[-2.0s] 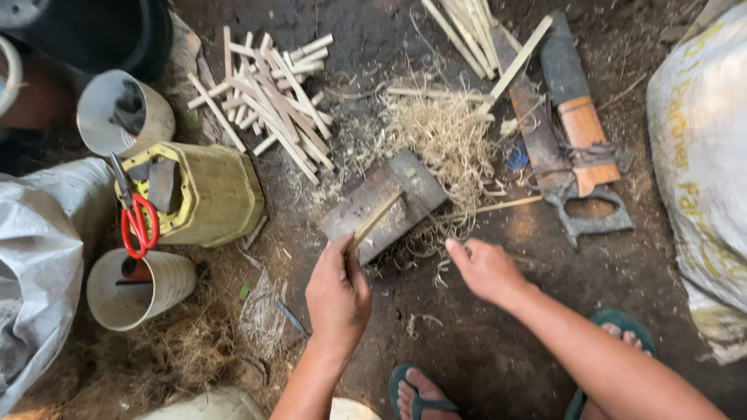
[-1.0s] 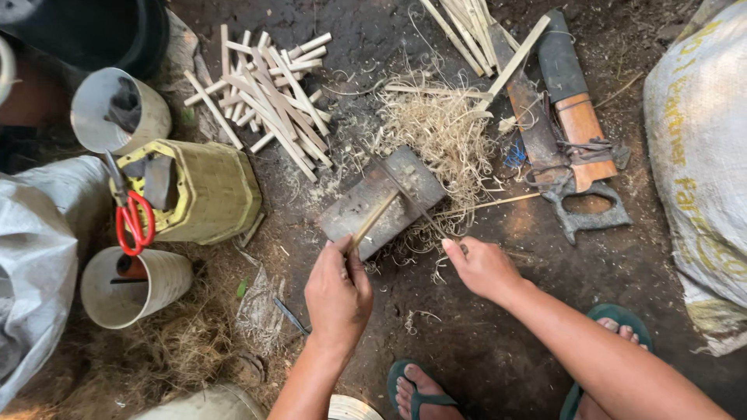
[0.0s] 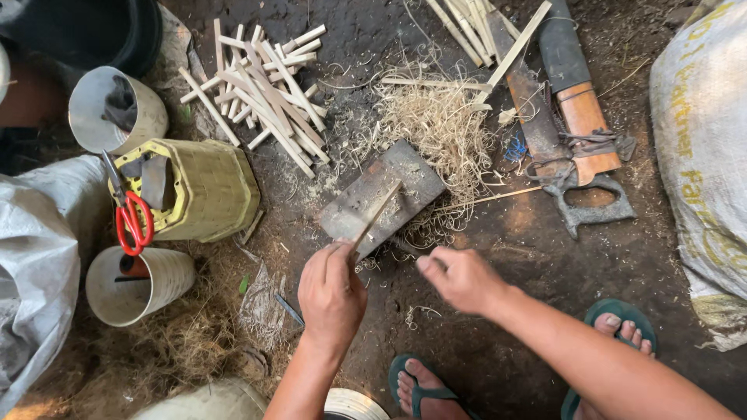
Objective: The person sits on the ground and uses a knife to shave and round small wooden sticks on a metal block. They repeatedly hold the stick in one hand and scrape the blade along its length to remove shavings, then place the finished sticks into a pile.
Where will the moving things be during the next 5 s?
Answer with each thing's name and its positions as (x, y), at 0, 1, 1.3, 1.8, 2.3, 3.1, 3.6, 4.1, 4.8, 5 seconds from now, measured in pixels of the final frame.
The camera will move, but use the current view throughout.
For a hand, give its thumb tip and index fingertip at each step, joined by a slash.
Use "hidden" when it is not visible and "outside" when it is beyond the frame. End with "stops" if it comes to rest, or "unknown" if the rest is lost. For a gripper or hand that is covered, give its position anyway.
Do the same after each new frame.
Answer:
thin pale wooden stick: (373, 218) (366, 215) (374, 217) (373, 217) (368, 215) (371, 217) (366, 209) (364, 212) (363, 212) (356, 220)
long dark-bladed knife: (371, 222) (398, 206) (415, 196) (406, 205) (400, 199) (386, 214) (380, 208) (396, 206) (364, 210) (398, 195)
left hand: (348, 254)/(347, 245) (343, 260)/(346, 241) (346, 256)/(349, 239) (355, 248)/(348, 240) (351, 248)/(346, 238) (350, 245)/(346, 241) (348, 244)/(342, 240) (351, 247)/(345, 242) (339, 249)/(335, 245) (330, 249)/(329, 250)
right hand: (424, 260)/(437, 272) (433, 245)/(445, 259) (446, 231)/(462, 253) (432, 237)/(442, 255) (435, 238)/(451, 261) (430, 247)/(443, 262) (429, 249)/(449, 265) (427, 236)/(441, 252) (427, 260)/(445, 271) (444, 231)/(466, 248)

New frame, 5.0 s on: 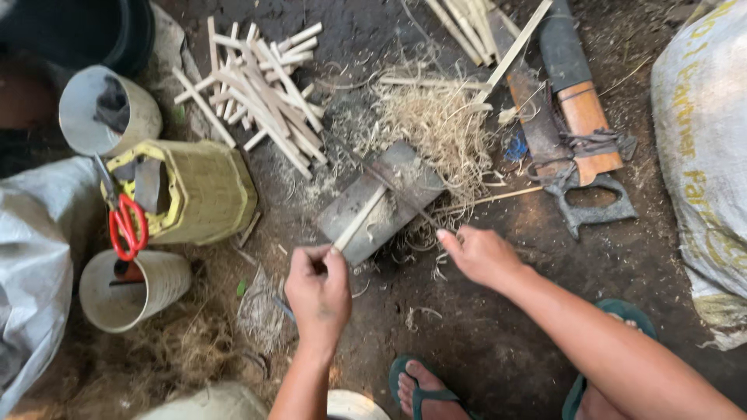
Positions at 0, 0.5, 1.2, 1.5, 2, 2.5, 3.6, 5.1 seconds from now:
thin pale wooden stick: (357, 222) (377, 222) stops
long dark-bladed knife: (399, 196) (334, 248) (329, 246) (331, 245) (328, 253) (397, 210) (384, 232) (344, 242)
left hand: (332, 251)/(330, 252) (356, 258)/(370, 246) (356, 263)/(371, 253) (354, 264)/(370, 265) (359, 260)/(372, 252) (356, 263)/(367, 250) (367, 262)/(370, 248) (366, 259)/(383, 248)
right hand: (445, 232)/(467, 248) (416, 285)/(438, 286) (413, 290)/(434, 295) (415, 287)/(441, 284) (424, 282)/(441, 280) (433, 248)/(451, 258) (440, 261)/(455, 267) (421, 283)/(440, 286)

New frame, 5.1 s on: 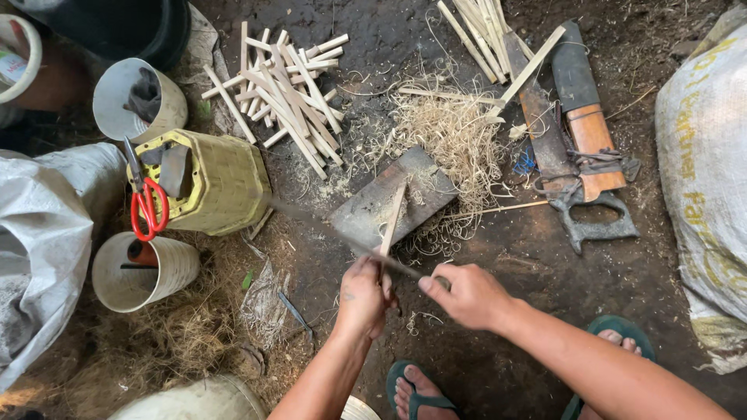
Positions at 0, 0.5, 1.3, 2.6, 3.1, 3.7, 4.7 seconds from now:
long dark-bladed knife: (353, 241) (414, 203) (361, 237) (359, 233) (409, 189) (388, 212) (362, 208)
left hand: (372, 260)/(389, 251) (369, 258)/(388, 244) (366, 261)/(386, 248) (388, 259)/(400, 269) (390, 261)/(406, 246) (380, 256)/(399, 254) (386, 269)/(404, 265)
right hand: (425, 285)/(441, 292) (445, 233)/(463, 260) (432, 279)/(451, 288) (430, 276)/(449, 281) (443, 227)/(468, 243) (451, 252)/(474, 262) (384, 235)/(383, 245)

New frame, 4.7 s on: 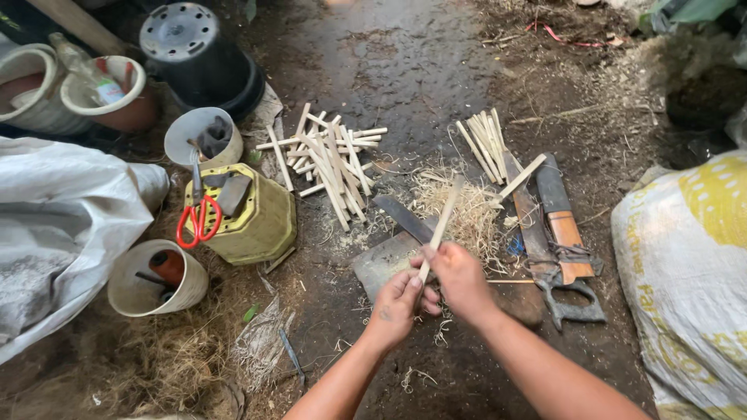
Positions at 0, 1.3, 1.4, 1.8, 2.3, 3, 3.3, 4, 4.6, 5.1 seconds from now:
thin pale wooden stick: (437, 237) (408, 231) (408, 236) (412, 247) (419, 245) stops
long dark-bladed knife: (411, 224) (447, 234) (436, 243) (424, 253) (437, 241) (434, 249) (442, 249) (391, 236) (433, 239) (433, 246)
left hand: (420, 278)/(433, 279) (383, 222)/(394, 222) (383, 233)/(396, 233) (385, 255)/(397, 258) (394, 255)/(401, 255) (400, 254)/(398, 249) (398, 255)/(397, 251) stops
right hand: (426, 248)/(419, 259) (459, 269)/(463, 292) (450, 276)/(448, 297) (447, 279)/(450, 298) (461, 278)/(467, 296) (460, 285)/(466, 302) (466, 281)/(471, 302) (434, 288)/(436, 304) (453, 271)/(460, 298) (447, 276)/(452, 301)

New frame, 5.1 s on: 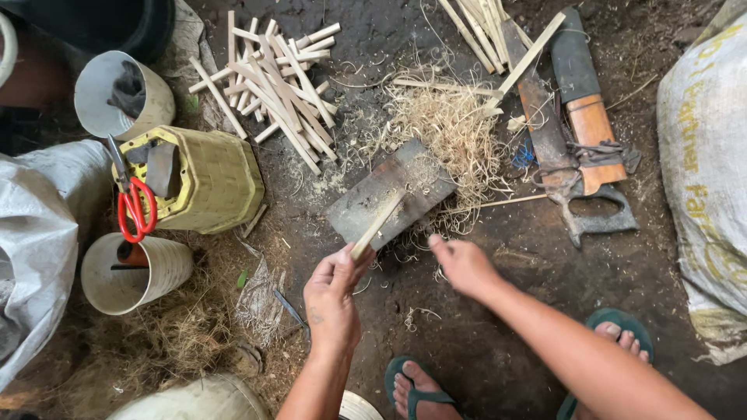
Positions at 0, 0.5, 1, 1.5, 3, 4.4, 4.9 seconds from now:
long dark-bladed knife: (406, 204) (319, 215) (347, 210) (414, 199) (375, 226) (404, 211) (352, 217)
left hand: (342, 253)/(353, 242) (340, 241)/(353, 233) (336, 241)/(346, 232) (342, 233)/(341, 225) (335, 234)/(339, 237) (317, 245)/(326, 256) (312, 245)/(322, 257)
right hand: (427, 240)/(442, 262) (402, 279)/(410, 289) (419, 271)/(428, 284) (440, 240)/(451, 270) (421, 256)/(436, 284) (430, 245)/(443, 276) (409, 270)/(428, 282)

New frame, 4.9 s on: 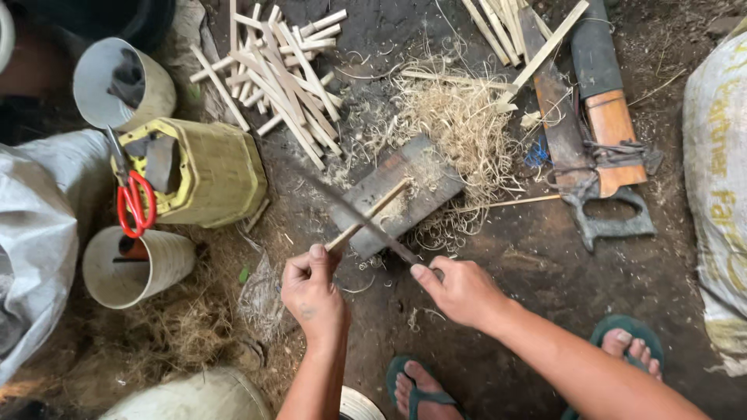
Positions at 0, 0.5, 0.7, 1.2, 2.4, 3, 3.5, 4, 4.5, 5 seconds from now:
long dark-bladed knife: (354, 212) (342, 224) (421, 201) (403, 213) (419, 198) (388, 225) (363, 231) (340, 218) (384, 222) (344, 208)
left hand: (313, 244)/(322, 255) (321, 245)/(329, 253) (322, 247)/(330, 254) (331, 247)/(337, 248) (347, 247)/(348, 246) (358, 252)/(354, 247) (358, 257)/(353, 246) (352, 253)/(347, 245) (356, 251)/(348, 239) (354, 255)/(350, 249)
right hand: (413, 268)/(432, 280) (422, 272)/(433, 281) (447, 236)/(462, 269) (434, 244)/(451, 275) (446, 235)/(458, 266) (427, 261)/(440, 287) (421, 277)/(430, 294) (414, 285)/(427, 292) (425, 266)/(436, 287) (415, 271)/(426, 282)

